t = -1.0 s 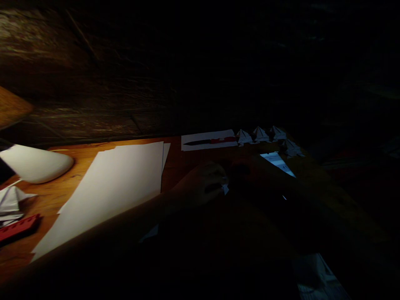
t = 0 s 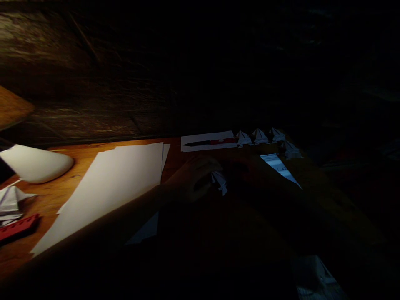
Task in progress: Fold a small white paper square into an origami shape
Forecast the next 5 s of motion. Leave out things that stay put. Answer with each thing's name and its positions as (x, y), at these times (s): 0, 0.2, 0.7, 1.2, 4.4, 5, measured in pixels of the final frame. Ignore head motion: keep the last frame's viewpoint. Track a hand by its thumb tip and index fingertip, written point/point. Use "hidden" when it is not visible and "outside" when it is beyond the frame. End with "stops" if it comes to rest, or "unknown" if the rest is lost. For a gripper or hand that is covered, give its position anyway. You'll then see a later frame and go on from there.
small white origami shape: (220, 182) (220, 182) (222, 181) (219, 181) (287, 167) (282, 141)
smartphone with lit screen: (281, 171) (281, 171) (281, 171) (281, 171) (275, 181) (249, 186)
left hand: (209, 185)/(224, 171) (207, 184)/(222, 170) (205, 168)/(213, 163) (204, 164)/(202, 167) (232, 174)/(234, 169) (218, 171)/(216, 166)
right hand: (233, 171)/(228, 170) (235, 162)/(232, 163) (251, 146)/(250, 148) (227, 170)/(228, 173) (284, 162)/(277, 164) (281, 146)/(280, 151)

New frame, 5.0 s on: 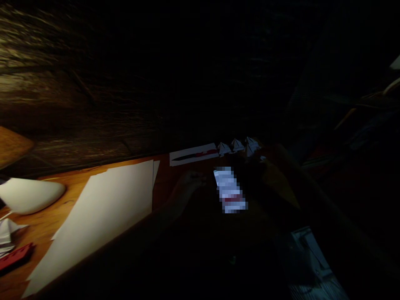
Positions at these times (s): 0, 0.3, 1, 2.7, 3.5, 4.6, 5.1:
small white origami shape: (252, 148) (250, 151) (246, 159) stops
smartphone with lit screen: (230, 189) (230, 189) (228, 189) (287, 199) (267, 204) stops
white paper sheet: (106, 212) (106, 212) (106, 212) (106, 212) (106, 212) (102, 224) (94, 230)
left hand: (202, 180)/(201, 176) (204, 185)/(203, 178) (205, 183)/(203, 180) (139, 169)/(141, 168) (116, 186)/(110, 177) (112, 181)/(109, 176) (125, 178)/(119, 164)

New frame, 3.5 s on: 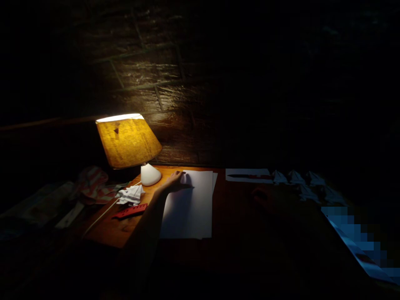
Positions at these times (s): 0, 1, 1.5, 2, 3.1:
white paper sheet: (189, 203) (189, 204) (201, 205) (241, 218) (249, 214)
left hand: (188, 181)/(185, 174) (187, 177)/(185, 173) (199, 178)/(197, 167) (225, 188)/(223, 177) (223, 184)/(223, 182)
right hand: (258, 196)/(252, 194) (259, 196)/(254, 195) (257, 196)/(251, 196) (256, 194)/(255, 192) (255, 193)/(251, 184)

